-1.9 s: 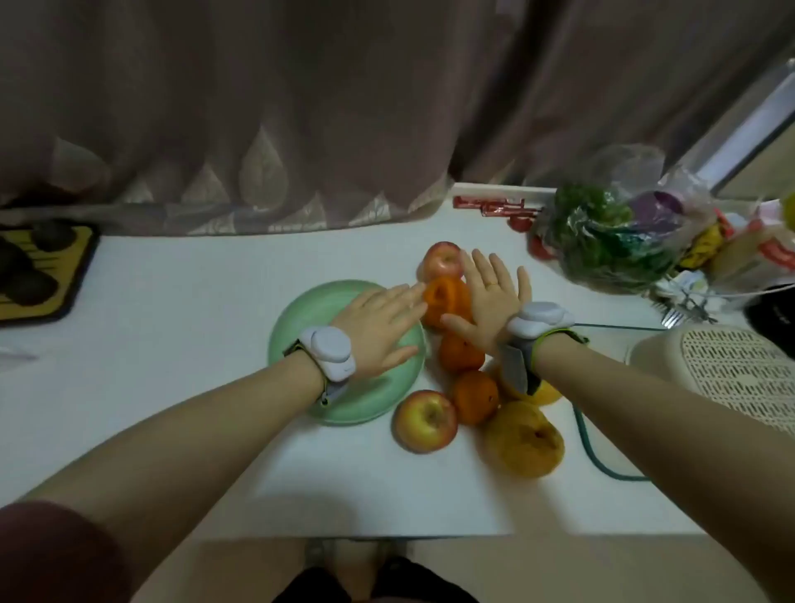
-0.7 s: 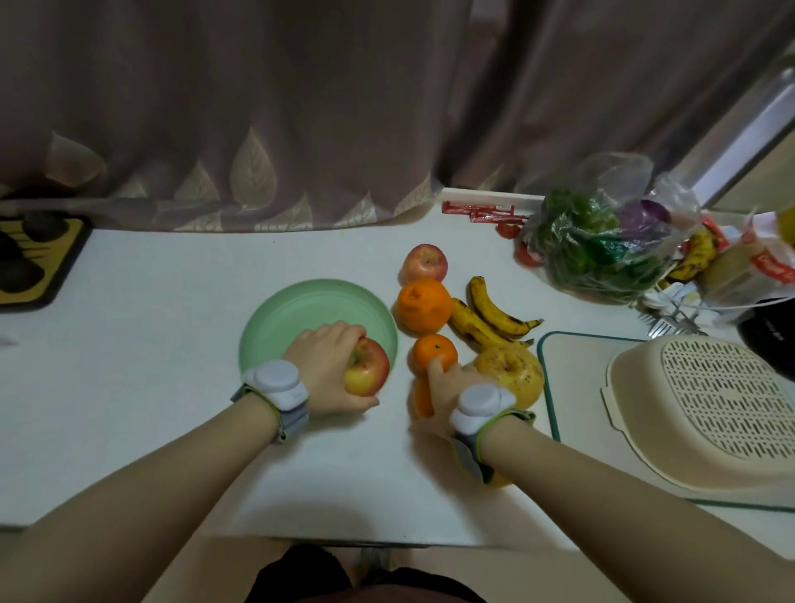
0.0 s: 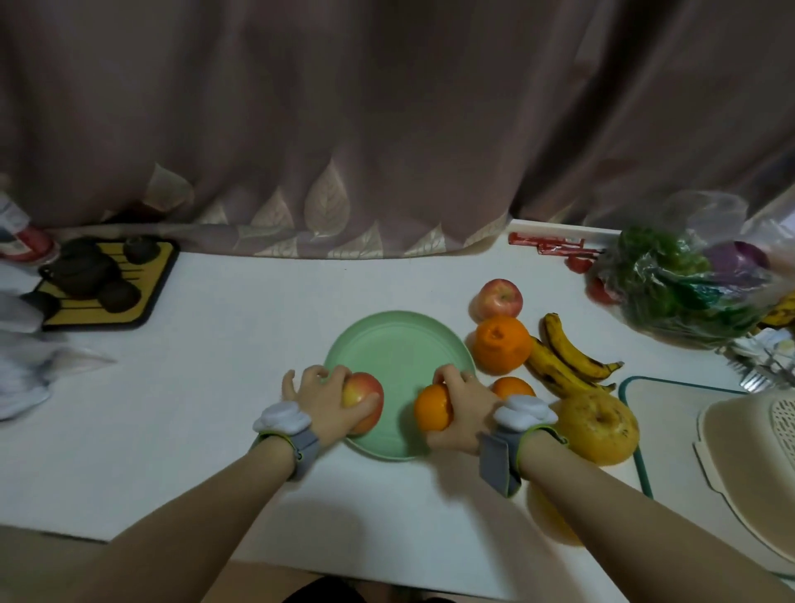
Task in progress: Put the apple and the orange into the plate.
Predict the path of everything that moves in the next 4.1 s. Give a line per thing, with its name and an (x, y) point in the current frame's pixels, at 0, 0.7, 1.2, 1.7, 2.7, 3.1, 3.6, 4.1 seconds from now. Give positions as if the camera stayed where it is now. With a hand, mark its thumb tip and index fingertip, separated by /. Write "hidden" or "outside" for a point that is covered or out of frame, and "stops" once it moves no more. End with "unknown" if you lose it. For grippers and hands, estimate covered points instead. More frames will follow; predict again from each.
red-yellow apple: (360, 400) (351, 393) (346, 400) (371, 393) (364, 382) (354, 387) (342, 393) (342, 393)
small light orange: (434, 408) (390, 417) (381, 435) (386, 445) (386, 425) (371, 444) hidden hidden
small dark orange: (512, 393) (512, 393) (512, 393) (515, 399) (433, 427) (408, 461) (402, 469) (389, 467)
left hand: (375, 395)/(354, 377) (360, 387)/(360, 358) (365, 395)/(379, 375) (360, 470)/(408, 412) (384, 456)/(398, 397) (379, 489)/(396, 414) (395, 515)/(414, 442) (383, 502)/(404, 442)
right hand: (425, 439)/(435, 383) (377, 418)/(401, 398) (383, 414)/(402, 445) (458, 401)/(460, 395) (424, 443)/(426, 402) (401, 493)/(411, 429) (422, 474)/(413, 438) (488, 347)/(492, 308)

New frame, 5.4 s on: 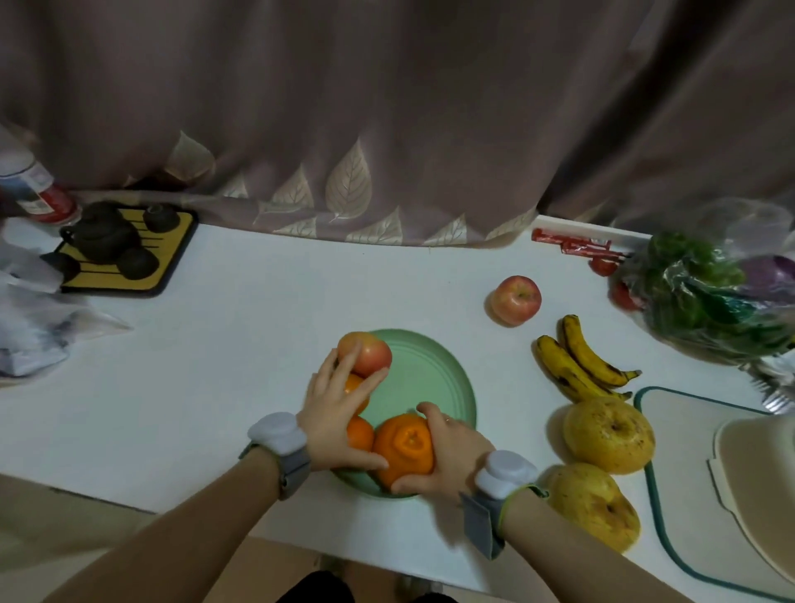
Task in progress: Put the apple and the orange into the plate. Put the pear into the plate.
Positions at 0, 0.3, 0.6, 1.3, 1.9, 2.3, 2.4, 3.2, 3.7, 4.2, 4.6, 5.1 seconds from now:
red-yellow apple: (365, 354) (409, 341) (486, 363) stops
small light orange: (354, 393) (386, 371) (374, 365) (374, 365) (374, 365) (419, 356) (429, 356) (439, 357) (439, 357) (440, 360) (432, 355) (432, 355)
small dark orange: (358, 434) (372, 411) (366, 406) (352, 395) (360, 395) (394, 375) (401, 373) (394, 362) stops
large knobbed orange: (405, 449) (409, 443) (414, 447) (409, 447) (399, 442) (401, 433) (402, 429) hidden hidden (376, 421) (370, 387) (369, 408)
blemished yellow pear: (594, 506) (594, 506) (594, 506) (574, 504) (445, 413) (455, 431) (456, 437) (459, 458) (432, 460) (416, 456) stops
round yellow pear: (609, 434) (609, 434) (609, 434) (609, 434) (609, 434) (609, 434) (609, 434) (595, 428) (500, 424) (490, 432) (490, 417) (478, 412)
green plate: (397, 412) (412, 407) (409, 405) (409, 405) (409, 405) (436, 410) (441, 411) (420, 415) stops
left hand: (389, 471)/(388, 370) (399, 444)/(425, 365) (431, 470)/(439, 398) (416, 468)/(436, 423) (406, 476)/(387, 369) (397, 459)/(431, 366) (397, 454)/(441, 371) (448, 487)/(487, 414) (462, 451)/(464, 425) (437, 364)/(451, 342) (417, 487)/(441, 423) (416, 367)/(405, 327)
right hand: (390, 487)/(414, 402) (385, 472)/(430, 393) (464, 453)/(480, 420) (542, 521)/(559, 461) (436, 451)/(439, 365) (432, 460)/(464, 382) (435, 466)/(469, 387) (565, 450)/(601, 391) (485, 465)/(497, 377) (482, 473)/(473, 386) (479, 445)/(490, 370) (468, 427)/(489, 367)

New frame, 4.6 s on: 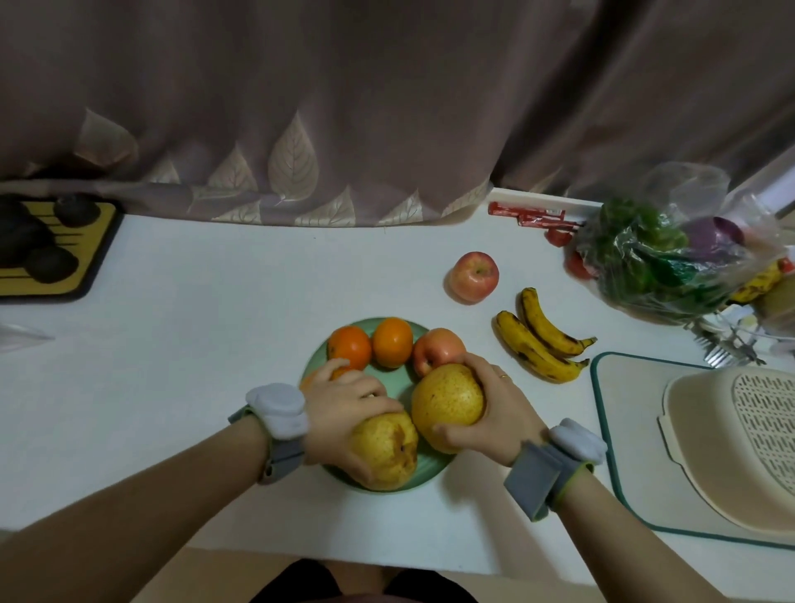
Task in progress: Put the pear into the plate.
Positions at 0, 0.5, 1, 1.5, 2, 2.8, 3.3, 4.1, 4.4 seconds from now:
red-yellow apple: (439, 353) (439, 353) hidden hidden hidden hidden hidden (379, 325) (376, 322)
small light orange: (393, 342) (393, 342) (390, 336) (389, 341) (298, 294) hidden hidden hidden hidden
small dark orange: (349, 347) (353, 345) (349, 345) (345, 345) (341, 345) (347, 341) (360, 348) (333, 359) (333, 359)
large knobbed orange: (325, 380) (324, 408) stops
round yellow pear: (448, 403) (435, 399) (416, 367) (417, 361) (405, 351) (382, 355) (391, 338) (434, 364) (405, 347)
left hand: (378, 480)/(403, 410) (374, 355)/(362, 314) (372, 369)/(411, 317) (385, 360)/(405, 313) (313, 308)/(294, 270) (358, 367)/(358, 331) (367, 322)/(380, 308) (384, 349)/(389, 305) (381, 339)/(388, 300)
right hand: (439, 431)/(450, 352) (426, 415)/(448, 350) (394, 399)/(423, 322) (397, 397)/(425, 324) (385, 384)/(419, 309) (373, 394)/(399, 311) (387, 377)/(417, 298) (424, 411)/(436, 331) (391, 388)/(412, 318)

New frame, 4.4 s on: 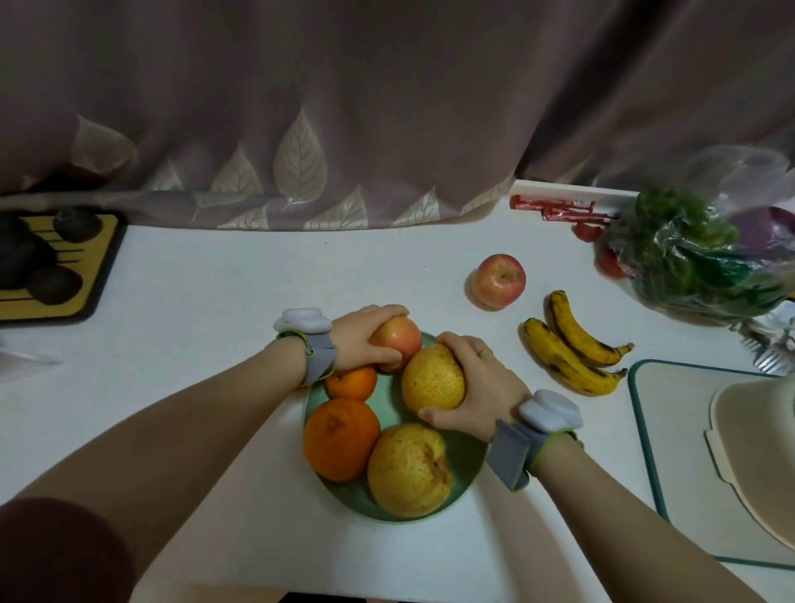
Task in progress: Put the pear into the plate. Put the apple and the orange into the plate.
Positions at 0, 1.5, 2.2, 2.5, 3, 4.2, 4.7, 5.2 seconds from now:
small light orange: hidden (290, 361) (290, 361) (292, 370) (300, 359) (407, 340) (435, 325) (508, 398)
round yellow pear: (434, 382) (427, 409) stops
pinkish red apple: (498, 281) (490, 279) (387, 395) (377, 397) (382, 396) stops
left hand: (403, 357)/(406, 311) (345, 386)/(355, 380) (323, 405)/(336, 383) (291, 397)/(304, 355) (316, 389)/(305, 325) (352, 341)/(379, 321) (333, 360)/(356, 344) (348, 391)/(368, 348)
right hand: (417, 415)/(435, 334) (490, 295)/(478, 273) (379, 443)/(361, 352) (366, 437)/(355, 352) (398, 404)/(381, 369) (380, 353)/(383, 307) (415, 312)/(422, 287) (492, 359)/(507, 359)

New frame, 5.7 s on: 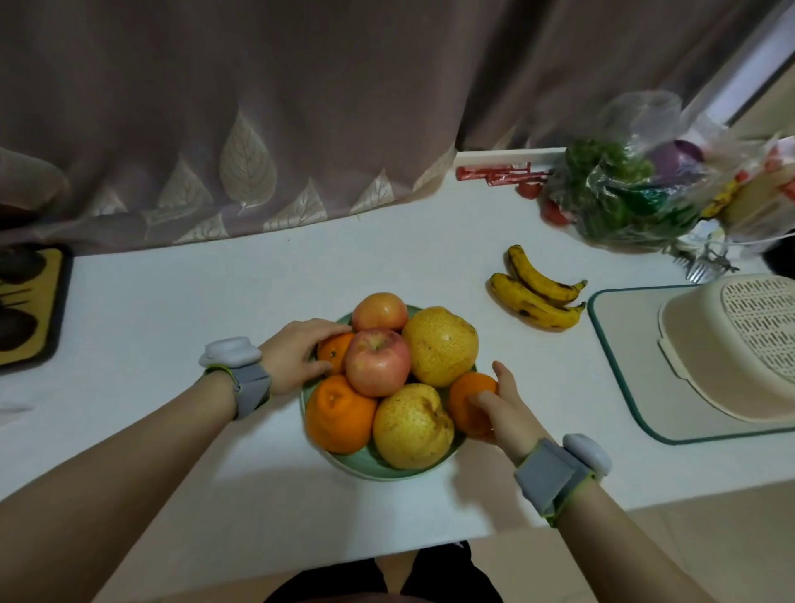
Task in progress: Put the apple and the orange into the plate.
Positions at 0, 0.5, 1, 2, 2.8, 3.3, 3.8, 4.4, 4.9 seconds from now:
small light orange: (473, 402) (475, 402) (416, 299) (366, 309) (401, 278) (364, 308) (383, 272) (373, 269) (377, 274)
small dark orange: (335, 352) (334, 352) (337, 351) (281, 355) hidden hidden hidden (263, 346) (263, 346)
pinkish red apple: (378, 362) (378, 362) (378, 362) (378, 362) (313, 320) (316, 349) (329, 341) (330, 328) (325, 331)
left hand: (343, 367)/(349, 329) (341, 372)/(351, 328) (341, 377)/(354, 327) (301, 365)/(272, 338) (352, 335)/(319, 302) (356, 355)/(325, 325) (373, 347)/(356, 333) (372, 358)/(352, 322) (379, 353)/(354, 311)
right hand: (465, 388)/(484, 360) (498, 372)/(482, 372) (399, 315)/(417, 258) (365, 306)/(369, 278) (407, 262)/(407, 254) (366, 290)/(364, 282) (389, 254)/(388, 259) (360, 267)/(378, 236) (361, 277)/(380, 240)

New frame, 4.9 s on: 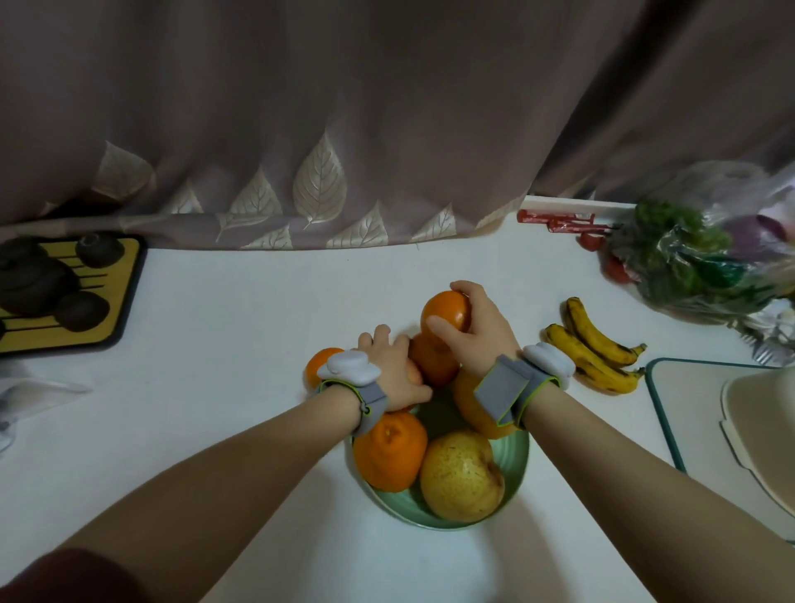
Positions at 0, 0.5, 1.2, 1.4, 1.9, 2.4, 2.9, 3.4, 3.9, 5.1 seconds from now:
small light orange: (446, 316) (495, 347) (436, 398) (444, 408) (444, 408) (447, 405) (414, 399) (392, 406) (403, 409) (411, 408)
small dark orange: (325, 369) (325, 369) (338, 379) (338, 381) (475, 348) (511, 385) (483, 374) (440, 411) (452, 395) (463, 405)
pinkish red apple: (409, 377) (403, 406) (403, 406) (403, 406) (403, 406) (403, 406) hidden hidden hidden hidden
left hand: (430, 392)/(407, 344) (447, 386)/(432, 329) (338, 396)/(354, 339) (338, 401)/(351, 352) (495, 377)/(476, 289) (459, 432)/(458, 362) (429, 429)/(430, 356) (404, 438)/(416, 365) (414, 440)/(422, 367) (424, 423)/(426, 362)
right hand: (428, 315)/(449, 280) (474, 362)/(491, 303) (410, 418)/(422, 357) (491, 346)/(483, 332) (458, 329)/(462, 312) (478, 383)/(503, 351) (451, 374)/(475, 330) (442, 388)/(442, 350) (441, 404)/(451, 352) (435, 432)/(465, 335)

